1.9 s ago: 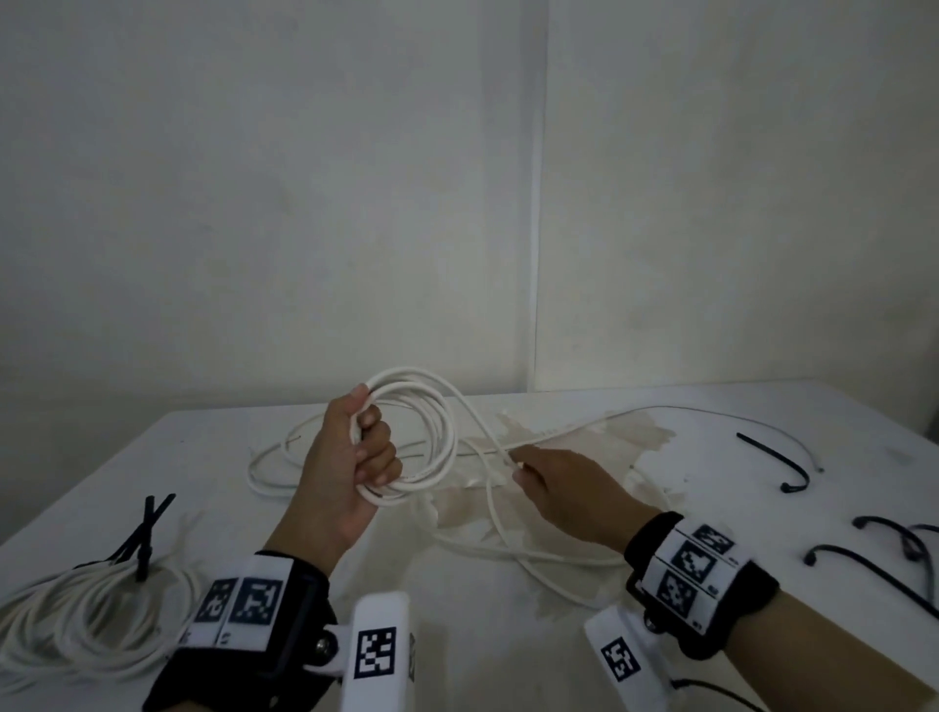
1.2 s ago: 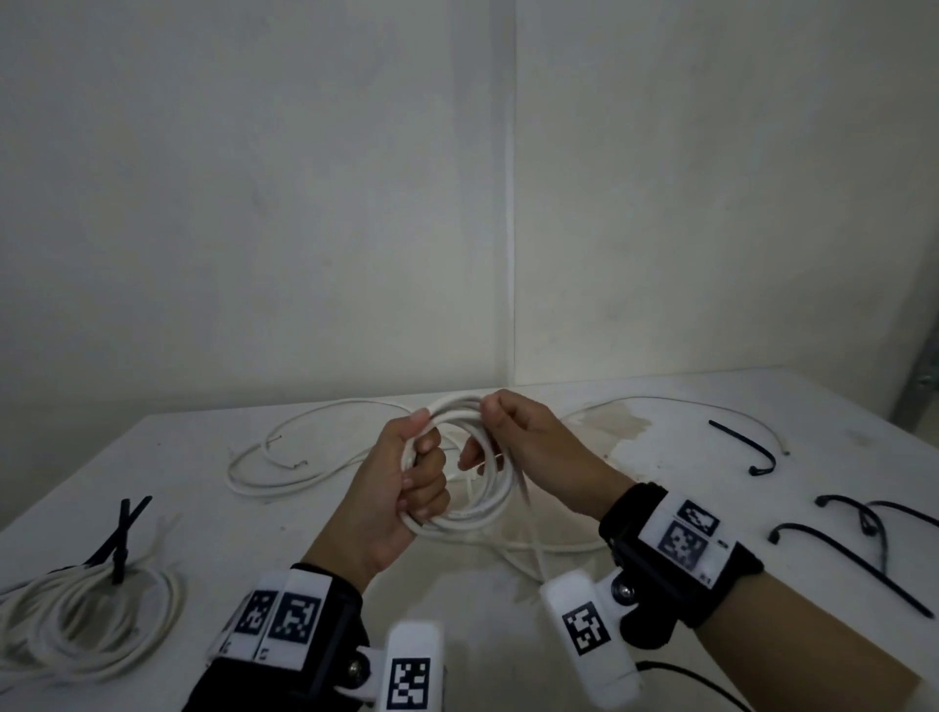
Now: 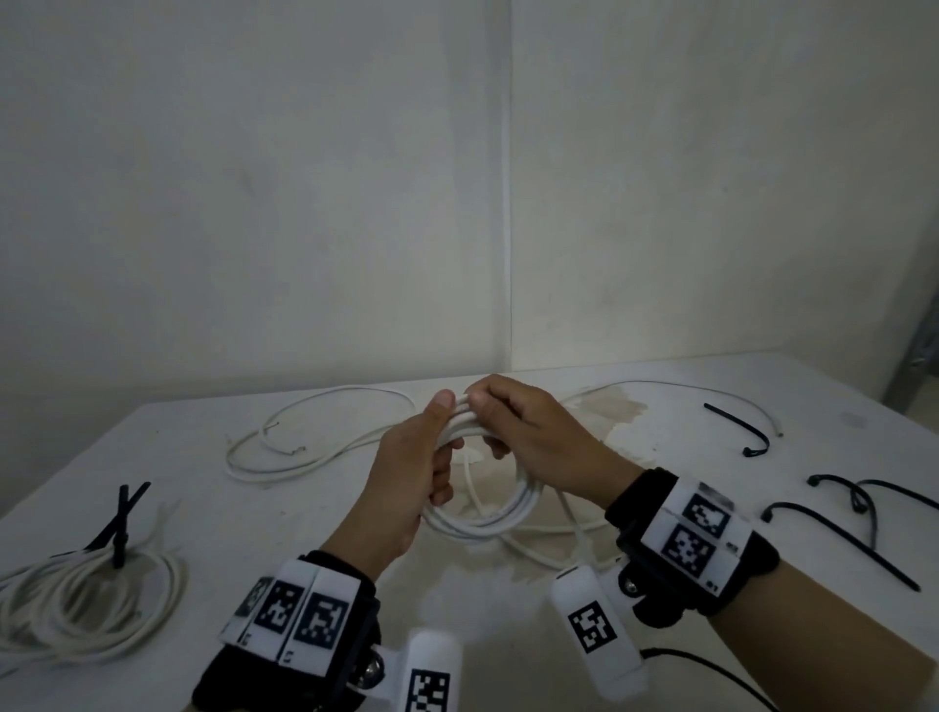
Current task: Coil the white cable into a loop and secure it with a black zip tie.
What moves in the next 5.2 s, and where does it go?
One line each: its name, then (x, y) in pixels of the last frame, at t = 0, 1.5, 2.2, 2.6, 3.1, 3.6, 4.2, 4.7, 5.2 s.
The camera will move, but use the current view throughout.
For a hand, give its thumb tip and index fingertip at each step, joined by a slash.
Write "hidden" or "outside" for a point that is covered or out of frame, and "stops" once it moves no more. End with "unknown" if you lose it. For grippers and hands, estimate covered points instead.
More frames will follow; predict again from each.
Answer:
white cable: (481, 473) (470, 440) (486, 469) (464, 444) (491, 498) (489, 487) (502, 480) (542, 492) (591, 475)
left hand: (448, 390)/(466, 441) (423, 377)/(456, 410) (438, 405)/(482, 459) (406, 390)/(437, 429) (487, 406)/(481, 466) (457, 412)/(466, 470) (464, 412)/(472, 461) (522, 413)/(524, 462) (577, 416)/(579, 446)
right hand: (468, 390)/(461, 418) (469, 416)/(479, 418) (470, 382)/(493, 426) (476, 403)/(475, 426) (471, 435)/(470, 440) (489, 417)/(481, 429) (518, 402)/(503, 433) (538, 409)/(537, 434) (598, 398)/(580, 418)

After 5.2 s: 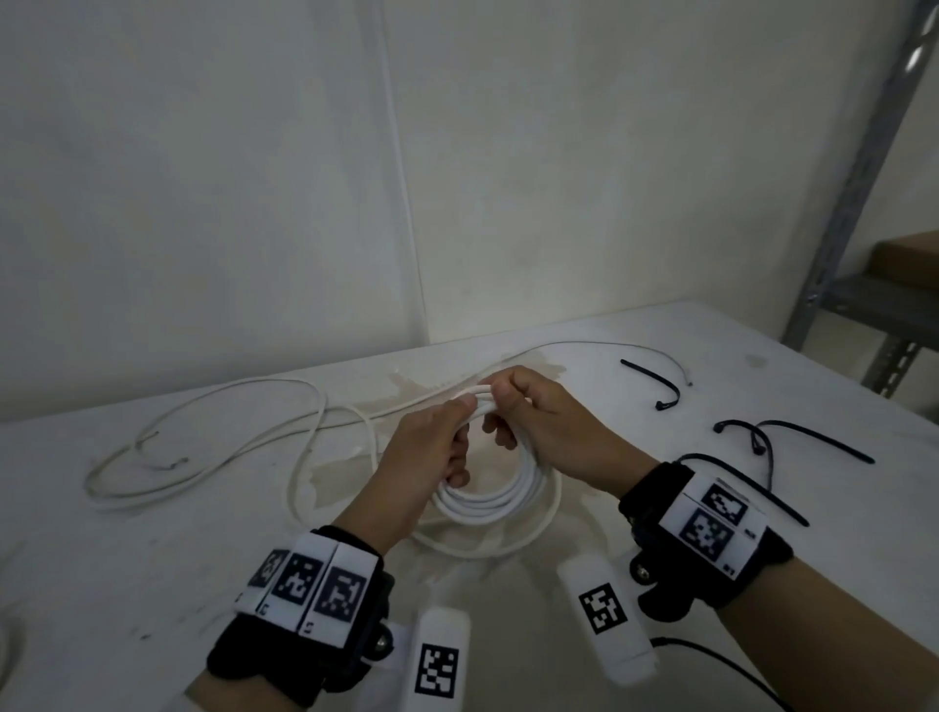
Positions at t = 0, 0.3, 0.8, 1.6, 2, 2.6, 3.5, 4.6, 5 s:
white cable: (487, 461) (498, 444) (502, 431) (482, 430) (440, 445) (375, 485) (376, 489) stops
black zip tie: (657, 379) (660, 386) (663, 395) (623, 358) (493, 368) (390, 461) (377, 441) (352, 433) (349, 432)
left hand: (471, 397)/(470, 431) (478, 391)/(471, 419) (483, 383)/(474, 410) (456, 380)/(449, 410) (411, 389)/(407, 428) (359, 418)/(358, 468) (356, 419)/(374, 407) (333, 405)/(364, 438) (333, 402)/(362, 437)
right hand: (488, 376)/(474, 399) (603, 364)/(599, 368) (664, 393)/(670, 397) (599, 336)/(590, 337) (494, 368)/(488, 365) (396, 444)/(416, 446) (371, 464)/(352, 466) (372, 437)/(392, 473) (371, 437)/(393, 475)

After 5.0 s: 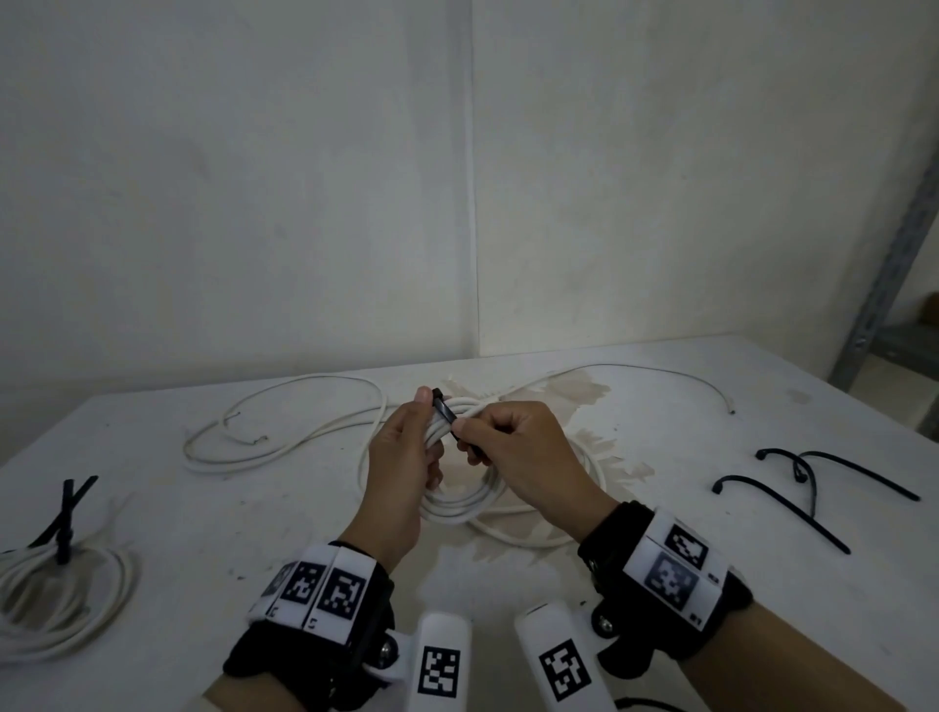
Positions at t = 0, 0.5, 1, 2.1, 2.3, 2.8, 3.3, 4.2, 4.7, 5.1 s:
white cable: (456, 470) (438, 470) (415, 465) (454, 478) (451, 477) (445, 484) (408, 472) (259, 502) (138, 557) (61, 593)
black zip tie: (445, 410) (434, 407) (415, 389) (463, 394) (456, 394) (463, 402) (417, 390) (314, 419) (217, 473) (120, 516)
left hand: (425, 387)/(449, 418) (418, 389)/(443, 400) (405, 382)/(429, 386) (457, 406)/(465, 420) (448, 394)/(461, 418) (462, 410)/(458, 437) (418, 397)/(420, 419) (275, 437)/(294, 478) (183, 494)/(208, 501) (85, 530)/(98, 554)
right hand: (456, 419)/(472, 454) (443, 407)/(450, 444) (421, 413)/(421, 428) (462, 343)/(458, 366) (441, 373)/(444, 374) (453, 359)/(462, 365) (454, 373)/(432, 407) (362, 422)/(347, 468) (250, 478)/(256, 456) (245, 486)/(261, 471)

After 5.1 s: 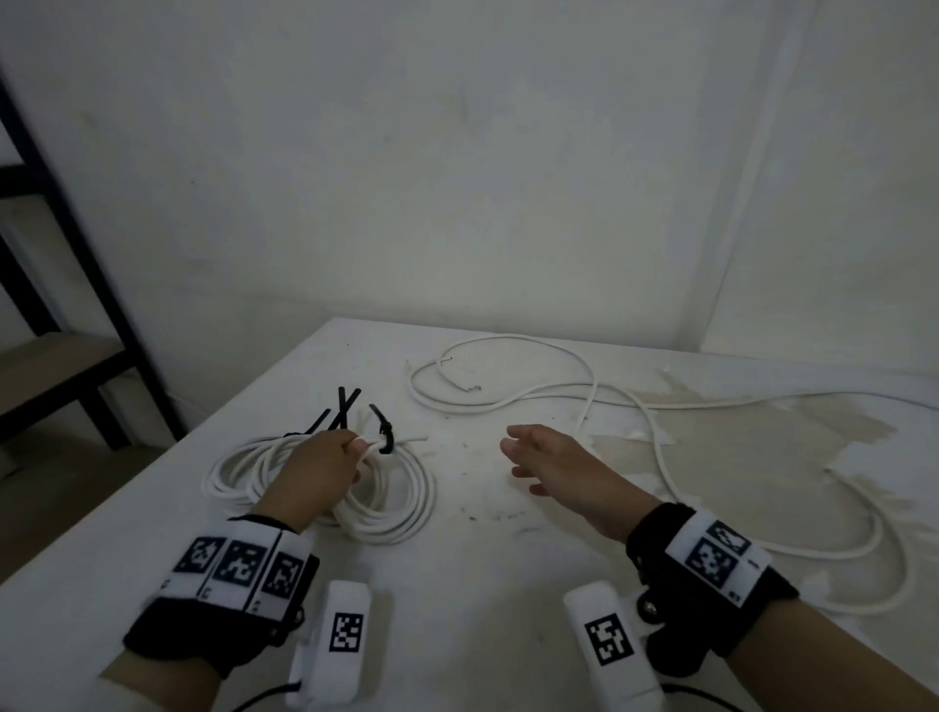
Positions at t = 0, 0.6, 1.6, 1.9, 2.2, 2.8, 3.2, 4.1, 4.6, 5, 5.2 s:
white cable: (383, 493) (352, 485) stops
white cable: (585, 411) (585, 411) (644, 395) (715, 322) (813, 319) (868, 342) (810, 275) (742, 386) (747, 408) (659, 399) (665, 401)
left hand: (359, 434)/(363, 457) (445, 410)/(435, 408) (618, 400)/(619, 356) (608, 354)/(594, 369) (557, 345)/(552, 360) (615, 321)/(602, 332) (524, 332)/(522, 344) (601, 299)/(603, 281) (616, 364)/(609, 374) (633, 373)/(630, 399) (641, 369)/(649, 397)
right hand: (500, 436)/(500, 423) (593, 453)/(596, 449) (640, 391)/(629, 384) (798, 311)/(778, 322) (927, 310)/(904, 325) (729, 341)/(730, 361) (837, 270)/(825, 281) (650, 366)/(630, 362) (629, 375)/(624, 391) (661, 378)/(654, 385) (669, 367)/(657, 374)

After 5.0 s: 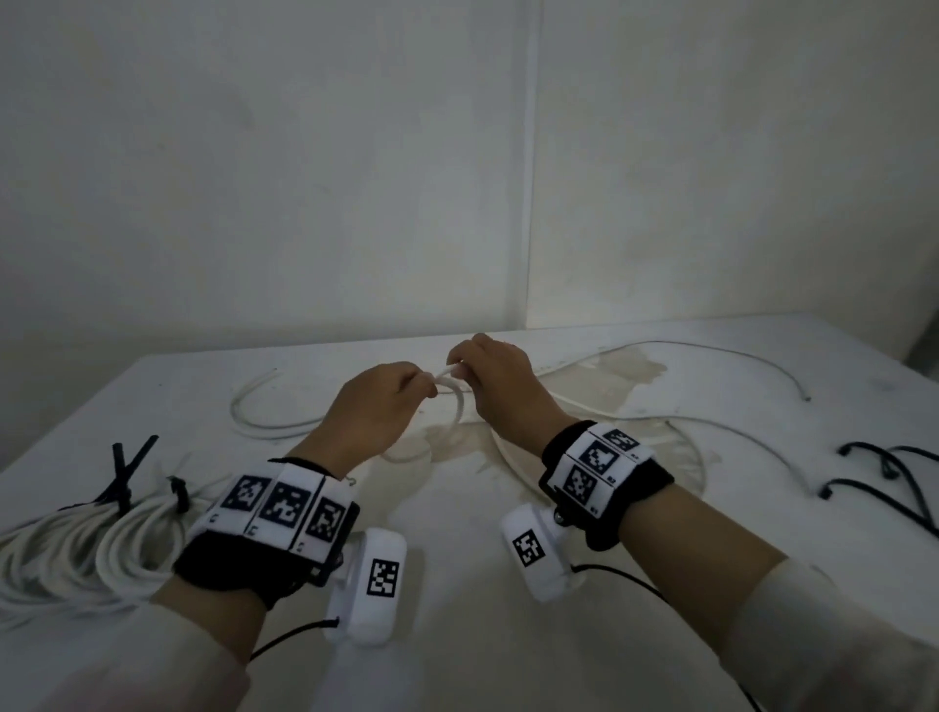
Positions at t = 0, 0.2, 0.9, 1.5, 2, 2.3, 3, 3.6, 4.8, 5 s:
white cable: (458, 385) (459, 386) (461, 389) (485, 411) (490, 389) (490, 373) (484, 376) (487, 370) (509, 351) (511, 349)
left hand: (425, 366)/(432, 389) (425, 361)/(440, 386) (419, 341)/(441, 374) (454, 372)/(459, 402) (467, 344)/(473, 366) (459, 337)/(464, 351) (479, 338)/(477, 349) (475, 335)/(468, 354) (446, 321)/(478, 331) (445, 348)/(473, 353)
right hand: (454, 365)/(454, 372) (455, 354)/(453, 361) (467, 327)/(471, 358) (491, 349)/(492, 375) (513, 328)/(507, 348) (515, 318)/(508, 333) (509, 332)/(499, 339) (516, 321)/(513, 330) (534, 305)/(525, 330) (541, 307)/(533, 338)

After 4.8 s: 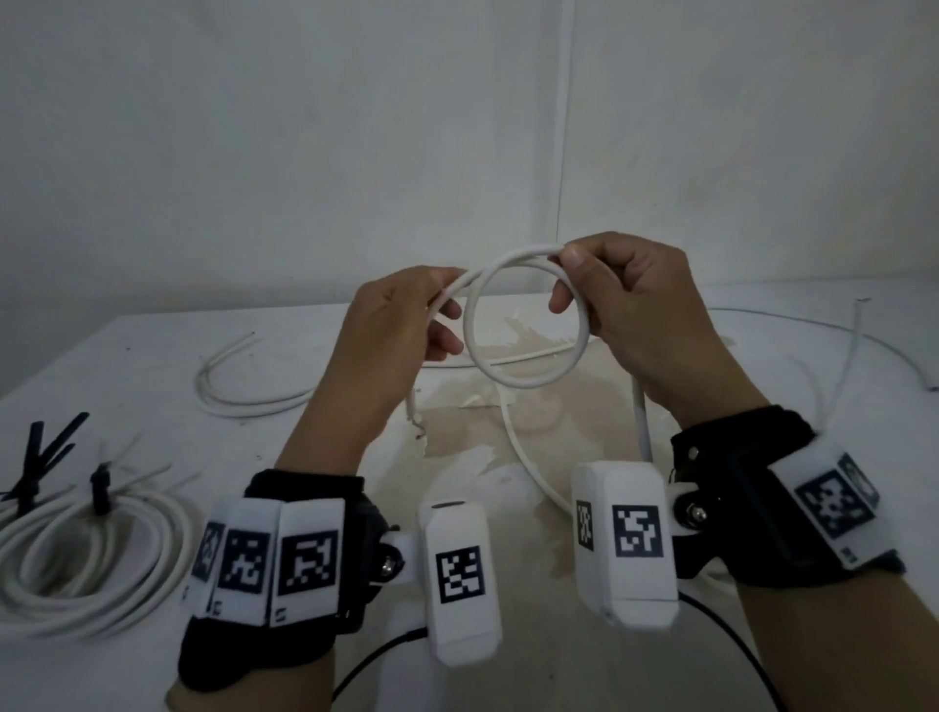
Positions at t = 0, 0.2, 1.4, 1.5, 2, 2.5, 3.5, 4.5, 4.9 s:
white cable: (524, 313) (528, 310) (507, 326) (497, 326) (523, 314) (500, 322) (485, 327) (397, 296) (440, 316)
left hand: (434, 269)/(479, 283) (434, 308)/(472, 315) (483, 301)/(482, 304) (469, 298)/(463, 303) (486, 280)/(505, 308) (451, 271)/(462, 323) (457, 277)/(445, 324) (293, 205)/(281, 250) (417, 284)/(418, 342)
right hand: (564, 246)/(548, 282) (574, 251)/(560, 295) (547, 272)/(546, 302) (536, 277)/(537, 308) (565, 262)/(562, 285) (562, 264)/(556, 288) (565, 267)/(570, 278) (561, 422)/(534, 398) (463, 416)/(435, 408)

